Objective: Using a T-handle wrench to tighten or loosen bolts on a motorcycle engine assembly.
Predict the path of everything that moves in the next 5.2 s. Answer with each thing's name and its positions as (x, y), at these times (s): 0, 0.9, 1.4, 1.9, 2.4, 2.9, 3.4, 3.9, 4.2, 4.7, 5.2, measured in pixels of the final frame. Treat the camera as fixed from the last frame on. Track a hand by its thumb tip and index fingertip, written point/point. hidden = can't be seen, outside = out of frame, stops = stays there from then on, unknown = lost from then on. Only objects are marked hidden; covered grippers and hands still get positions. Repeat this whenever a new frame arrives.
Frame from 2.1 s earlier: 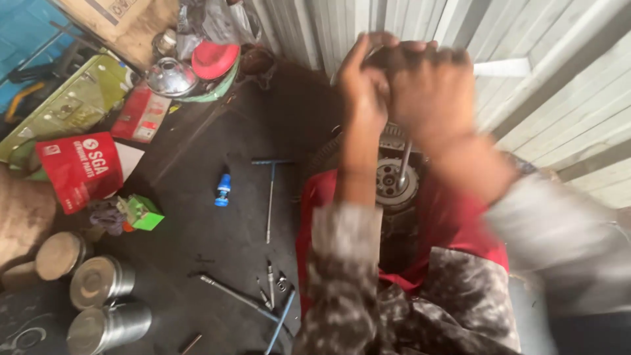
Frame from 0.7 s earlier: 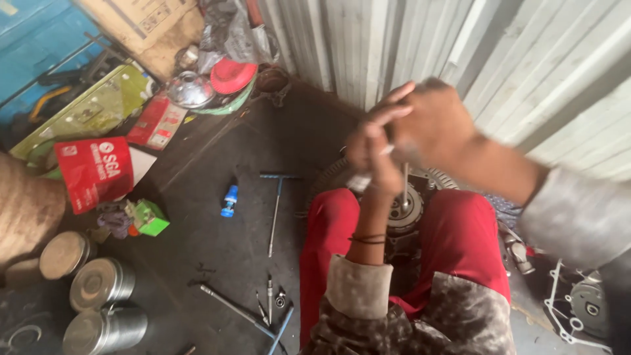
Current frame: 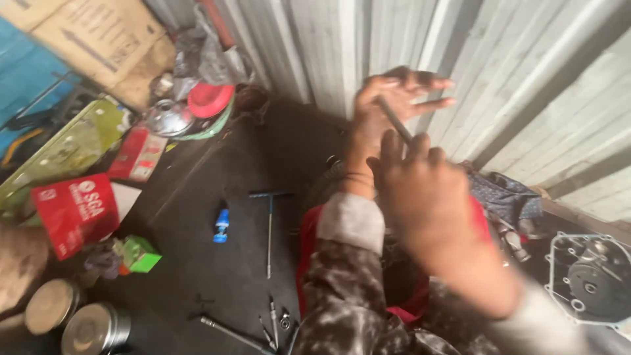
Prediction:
steel T-handle wrench: (406, 138) (371, 141) (386, 140) (393, 165) (364, 167) (374, 145) (361, 149) (386, 127) (370, 134) (370, 134) (358, 116)
left hand: (394, 81)/(422, 88) (343, 125)/(335, 103) (351, 102)/(364, 106) (371, 137)/(390, 129) (299, 183)/(300, 173) (393, 171)/(386, 158) (382, 171)/(387, 162) (389, 141)/(397, 152) (369, 145)/(370, 162) (378, 120)/(385, 124) (369, 125)/(374, 138)
right hand: (393, 163)/(409, 153) (350, 140)/(355, 132) (370, 133)/(373, 127) (414, 137)/(356, 149) (362, 194)/(371, 174) (361, 155)/(365, 153) (369, 170)/(377, 161) (356, 76)/(362, 62) (361, 108)/(366, 89) unknown

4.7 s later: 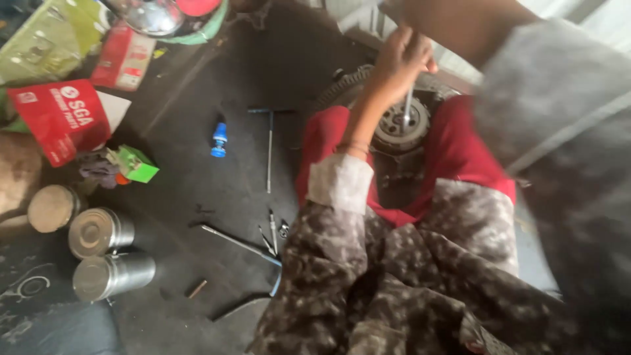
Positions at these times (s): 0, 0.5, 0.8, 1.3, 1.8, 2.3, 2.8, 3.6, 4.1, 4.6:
steel T-handle wrench: (412, 49) (409, 18) (404, 88) (406, 83) (413, 46) (423, 83) (413, 77) (415, 65) (439, 66) (421, 49)
left hand: (428, 27)/(433, 35) (418, 33)/(419, 53) (416, 92)/(415, 66) (410, 92)/(420, 107) outside (394, 66)/(372, 45) (426, 73)/(433, 18) outside outside (365, 1)/outside

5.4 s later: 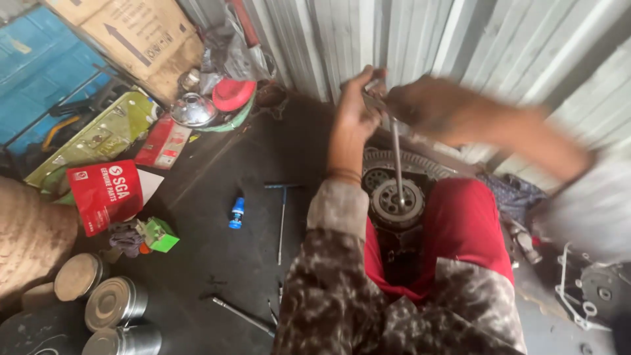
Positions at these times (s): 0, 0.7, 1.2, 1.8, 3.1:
steel T-handle wrench: (393, 118) (385, 138) (377, 145) (383, 149) (368, 147)
left hand: (369, 65)/(381, 72) (424, 180)/(329, 145) (362, 145)/(373, 121) (360, 87)/(394, 103) (382, 165)/(364, 128)
right hand: (400, 119)/(405, 105) (376, 134)/(377, 128) (386, 155)/(379, 118) (379, 157)/(409, 107) (348, 121)/(359, 100)

